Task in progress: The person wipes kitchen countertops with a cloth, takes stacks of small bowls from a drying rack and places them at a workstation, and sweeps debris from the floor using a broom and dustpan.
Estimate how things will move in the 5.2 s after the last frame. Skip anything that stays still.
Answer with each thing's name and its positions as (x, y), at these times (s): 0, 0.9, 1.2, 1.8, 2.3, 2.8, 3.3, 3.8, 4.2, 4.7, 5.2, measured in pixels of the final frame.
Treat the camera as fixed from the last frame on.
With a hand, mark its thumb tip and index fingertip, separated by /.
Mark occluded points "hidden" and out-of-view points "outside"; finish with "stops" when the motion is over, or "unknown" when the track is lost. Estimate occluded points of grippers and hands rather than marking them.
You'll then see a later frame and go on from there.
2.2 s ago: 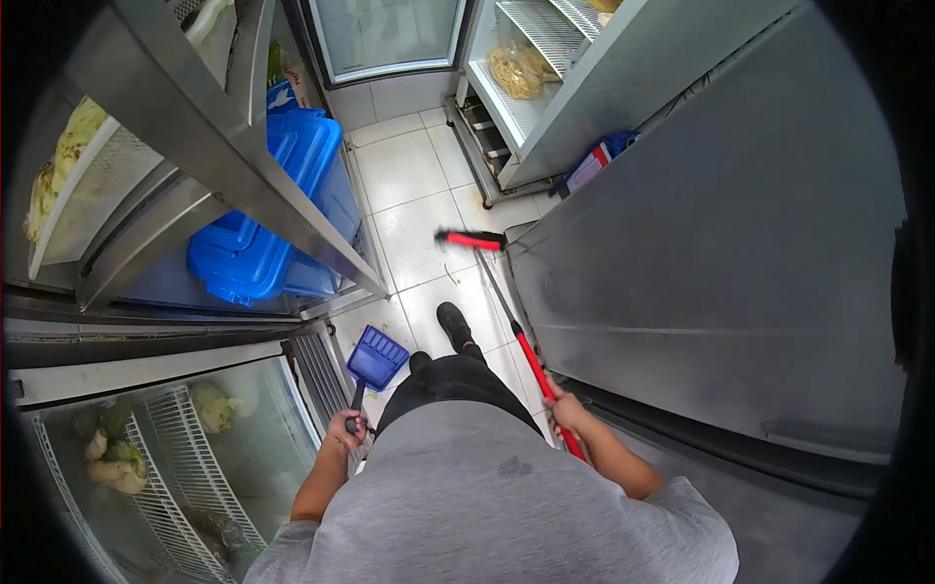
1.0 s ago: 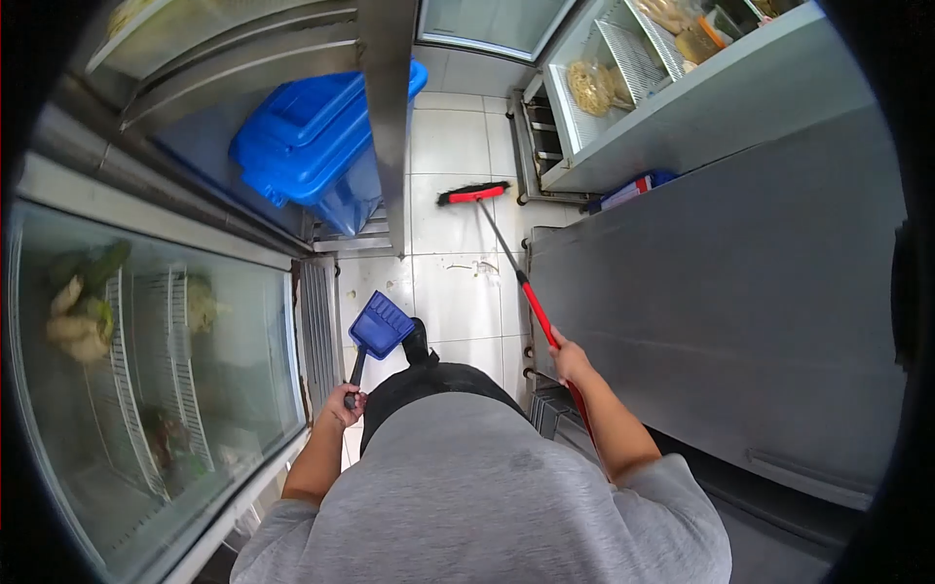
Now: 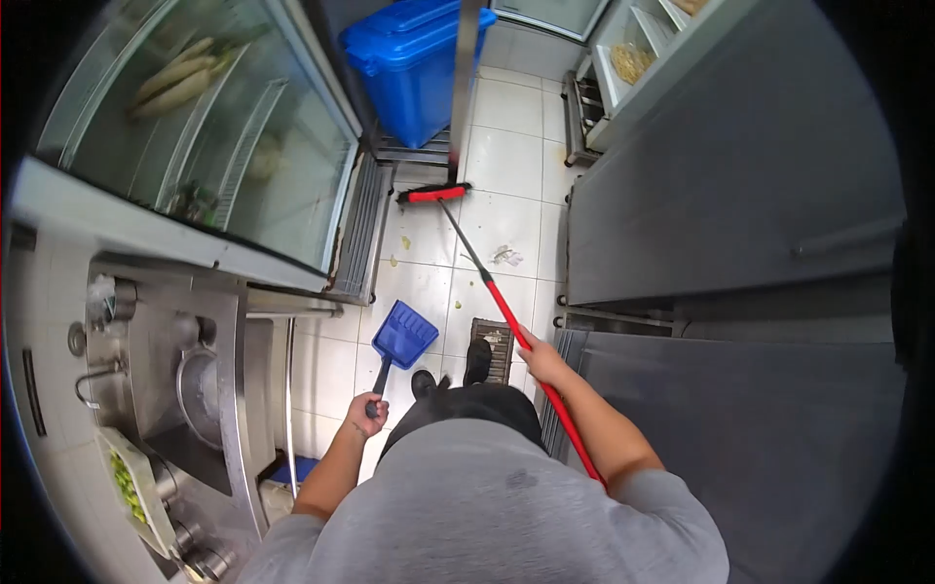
red broom: (485, 274) (422, 331) (485, 354) (494, 338) (474, 307) (479, 366) (477, 411) (464, 334) (452, 442) (445, 352) (432, 456)
blue dustpan: (403, 337) (347, 427) (356, 410) (394, 340) (401, 334) (402, 334) (400, 335) (385, 345) (382, 355) (363, 369) (360, 390)
left hand: (376, 395)/(374, 400) (348, 468)/(349, 471) (355, 452)/(356, 454) (394, 374)/(397, 376) (404, 363)/(407, 366) (404, 366)/(407, 369) (411, 359)/(413, 361) (389, 372)/(391, 373) (387, 370)/(390, 371) (354, 406)/(359, 410) (362, 419)/(364, 422)
right hand: (519, 350)/(521, 325) (501, 371)/(485, 352) (551, 407)/(544, 383) (507, 416)/(523, 392) (503, 391)/(512, 366) (515, 452)/(522, 427) (514, 502)/(513, 468) (498, 437)/(502, 398) (508, 524)/(498, 490) (491, 450)/(493, 412) (516, 534)/(505, 495)

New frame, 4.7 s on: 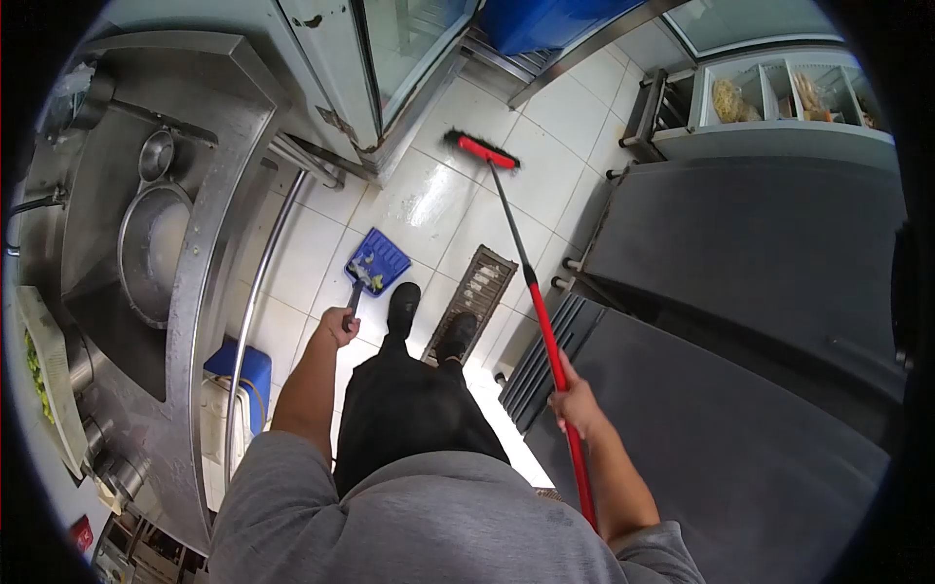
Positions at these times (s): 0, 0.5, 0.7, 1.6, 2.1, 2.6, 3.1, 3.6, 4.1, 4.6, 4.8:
red broom: (529, 274) (484, 404) (504, 355) (406, 518) (413, 536) (341, 519) (381, 556) (394, 530) (345, 553) (349, 581) (331, 577)
blue dustpan: (375, 264) (362, 289) (357, 319) (343, 433) (338, 463) (339, 475) (342, 494) (349, 500) (350, 527) (343, 544) (340, 544)
left hand: (349, 308)/(353, 315) (352, 327)/(353, 331) (342, 373)/(346, 377) (358, 465)/(361, 466) (354, 482)/(355, 483) (357, 496)/(360, 497) (365, 508)/(368, 509) (365, 501)/(366, 500) (374, 531)/(376, 528) (360, 546)/(362, 544) (353, 544)/(354, 542)
right hand: (556, 410)/(564, 363) (579, 516)/(570, 468) (590, 453)/(580, 406) (498, 577)/(485, 543) outside/(477, 558) (434, 571)/(418, 539) outside/(432, 576) (450, 543)/(415, 534) (389, 568)/(368, 546) outside/(365, 583) outside/(348, 580)

